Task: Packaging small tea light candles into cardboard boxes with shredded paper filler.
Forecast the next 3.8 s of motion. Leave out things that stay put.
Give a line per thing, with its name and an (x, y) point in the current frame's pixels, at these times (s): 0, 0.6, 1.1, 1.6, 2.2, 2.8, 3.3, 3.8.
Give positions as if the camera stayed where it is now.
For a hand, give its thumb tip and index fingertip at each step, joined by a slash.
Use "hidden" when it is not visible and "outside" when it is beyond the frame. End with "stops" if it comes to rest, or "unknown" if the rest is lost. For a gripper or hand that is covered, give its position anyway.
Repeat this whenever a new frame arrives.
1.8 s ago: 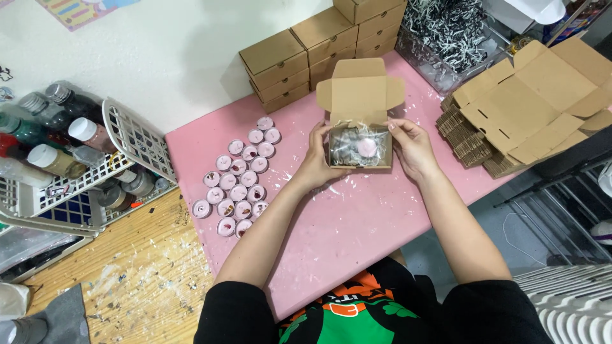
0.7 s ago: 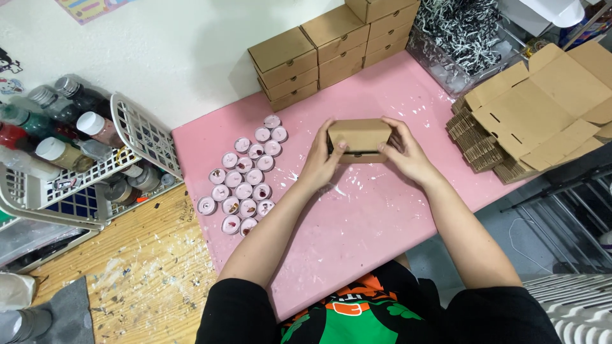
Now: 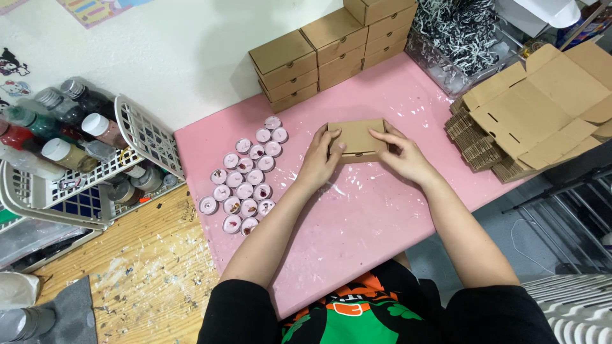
brown cardboard box: (357, 140) (354, 111) (331, 21) stops
brown cardboard box: (537, 105) (537, 105) (537, 105) (537, 105) (555, 105) (542, 96) (365, 128) (361, 138)
left hand: (345, 147)/(338, 131) (349, 145)/(336, 108) (328, 53)/(307, 21) (331, 48)/(318, 23) (414, 120)/(416, 104) (460, 146)/(455, 122) (354, 152)/(330, 113) (333, 145)/(322, 129)
right hand: (380, 149)/(372, 133) (388, 114)/(387, 95) outside outside (463, 104)/(481, 90) (530, 103)/(524, 112) (383, 174)/(383, 168) (414, 135)/(402, 125)

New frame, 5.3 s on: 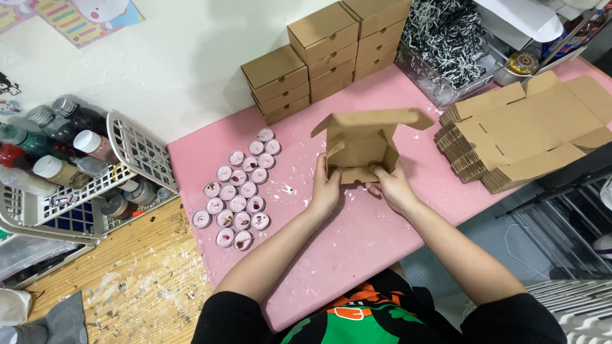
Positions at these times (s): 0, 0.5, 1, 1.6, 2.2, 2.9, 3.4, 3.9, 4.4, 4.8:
clump of black and white shredded paper: hidden hidden hidden hidden (441, 40) (388, 23) (362, 116) (353, 146) (356, 148) (361, 153)
left hand: (339, 170)/(337, 155) (345, 170)/(326, 140) (356, 151)/(338, 125) (438, 87)/(439, 50) (431, 37)/(433, 45) (375, 34)/(380, 37) (360, 118)/(356, 110) (332, 147)/(333, 124) (359, 165)/(352, 150) (364, 174)/(357, 164)
right hand: (372, 165)/(372, 160) (377, 167)/(390, 136) (437, 98)/(457, 73) (468, 61)/(469, 52) (460, 82)/(463, 68) (489, 47)/(486, 39) (397, 93)/(396, 71) (373, 142)/(366, 127) (376, 152)/(356, 152) (443, 71)/(439, 67)

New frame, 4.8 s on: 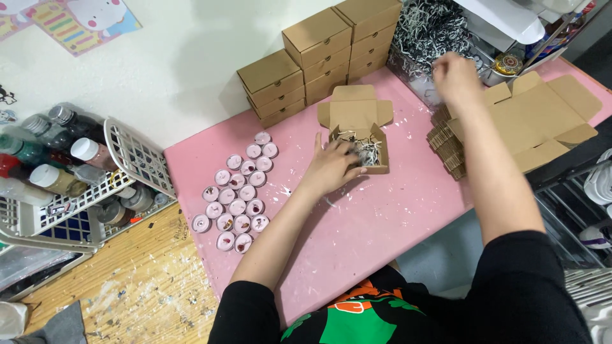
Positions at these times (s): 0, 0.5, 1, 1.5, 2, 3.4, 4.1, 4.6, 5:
small clear plastic bag: hidden (421, 84) (438, 49) (343, 138) (336, 156) (307, 131) (297, 125) (273, 100) (270, 101)
left hand: (364, 171)/(357, 162) (360, 169)/(353, 163) (359, 153)/(350, 126) (321, 129)/(320, 99) (330, 148)/(326, 140) (294, 121)/(290, 118) (279, 119)/(276, 119) (266, 110)/(262, 103) (269, 112)/(265, 104)
right hand: (439, 67)/(435, 63) (420, 84)/(423, 78) (446, 55)/(450, 45) (339, 134)/(347, 136) (339, 148)/(343, 145) (326, 161)/(334, 161) (323, 154)/(325, 158) (291, 179)/(292, 166) (268, 167)/(270, 148)

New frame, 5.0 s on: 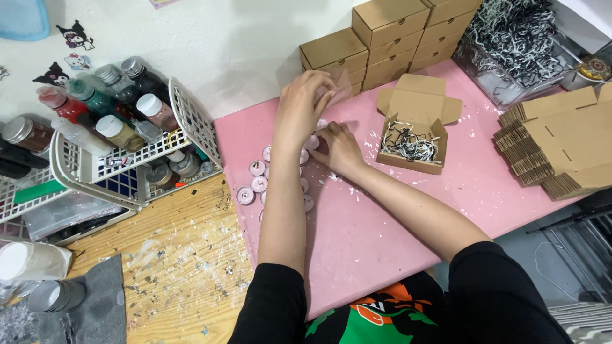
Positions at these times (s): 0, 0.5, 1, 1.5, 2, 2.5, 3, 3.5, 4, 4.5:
small clear plastic bag: (335, 84) (350, 120) (383, 152) (404, 120) (411, 119) (414, 124) (419, 132) (411, 142) stops
pink tea light candle: (312, 142) (384, 93) (392, 128) (403, 118) (405, 112) (409, 130) (426, 135) (412, 146) (417, 149) (417, 149)
left hand: (331, 95)/(329, 87) (351, 118)/(349, 110) (384, 141)/(384, 138) (391, 105)/(389, 102) (402, 119)/(391, 92) (395, 104)/(398, 99) (391, 128)/(391, 126) (389, 150)/(372, 130) (399, 173)/(388, 121) (409, 168)/(368, 107)
right hand: (314, 154)/(318, 134) (385, 109)/(388, 82) (406, 127)/(384, 111) (410, 140)/(403, 122) (422, 134)/(413, 119) (422, 137)/(420, 125) (450, 121)/(458, 111) (432, 136)/(443, 121) (439, 132)/(438, 134) (444, 128)/(446, 120)

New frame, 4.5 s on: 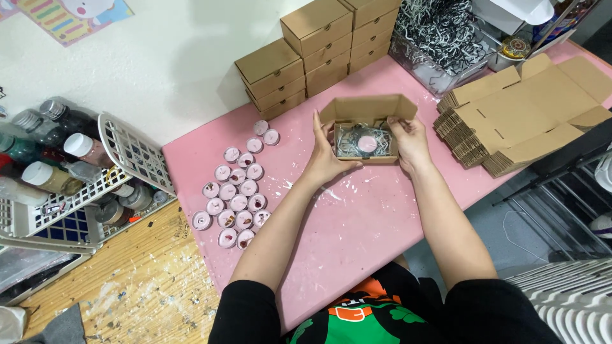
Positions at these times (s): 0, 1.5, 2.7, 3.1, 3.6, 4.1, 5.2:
brown cardboard box: (366, 134) (357, 131) (351, 120) (351, 118) (269, 57) (265, 44) (265, 46)
left hand: (362, 164)/(311, 111) (355, 148)/(325, 114) (332, 130)/(315, 111) (355, 143)/(315, 104) (278, 81)/(226, 59) (265, 66)/(234, 57) (300, 69)/(265, 54)
right hand: (388, 120)/(390, 112) (378, 124)/(377, 105) (375, 128)/(386, 98) (381, 118)/(380, 106) (361, 57)/(368, 15) (342, 49)/(338, 9) (427, 18)/outside

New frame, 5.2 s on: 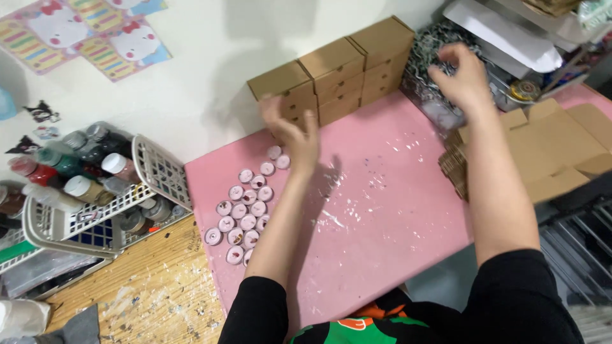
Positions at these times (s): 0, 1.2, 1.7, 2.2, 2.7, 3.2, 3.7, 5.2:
brown cardboard box: (542, 151) (539, 151) (444, 131) (363, 176) (364, 183) (365, 190) (367, 195) (365, 187)
left hand: (308, 112)/(277, 97) (471, 186)/(469, 165) (428, 154)/(438, 142) (356, 207)/(336, 164) (353, 205)/(333, 164) (349, 197)/(335, 167) (354, 222)/(343, 173) (355, 223)/(350, 211)
right hand: (433, 66)/(449, 46) (484, 160)/(486, 155) (458, 188)/(450, 177) (375, 220)/(369, 212) (422, 189)/(417, 162) (394, 221)/(395, 175) (391, 213)/(391, 177) (379, 221)/(380, 212)

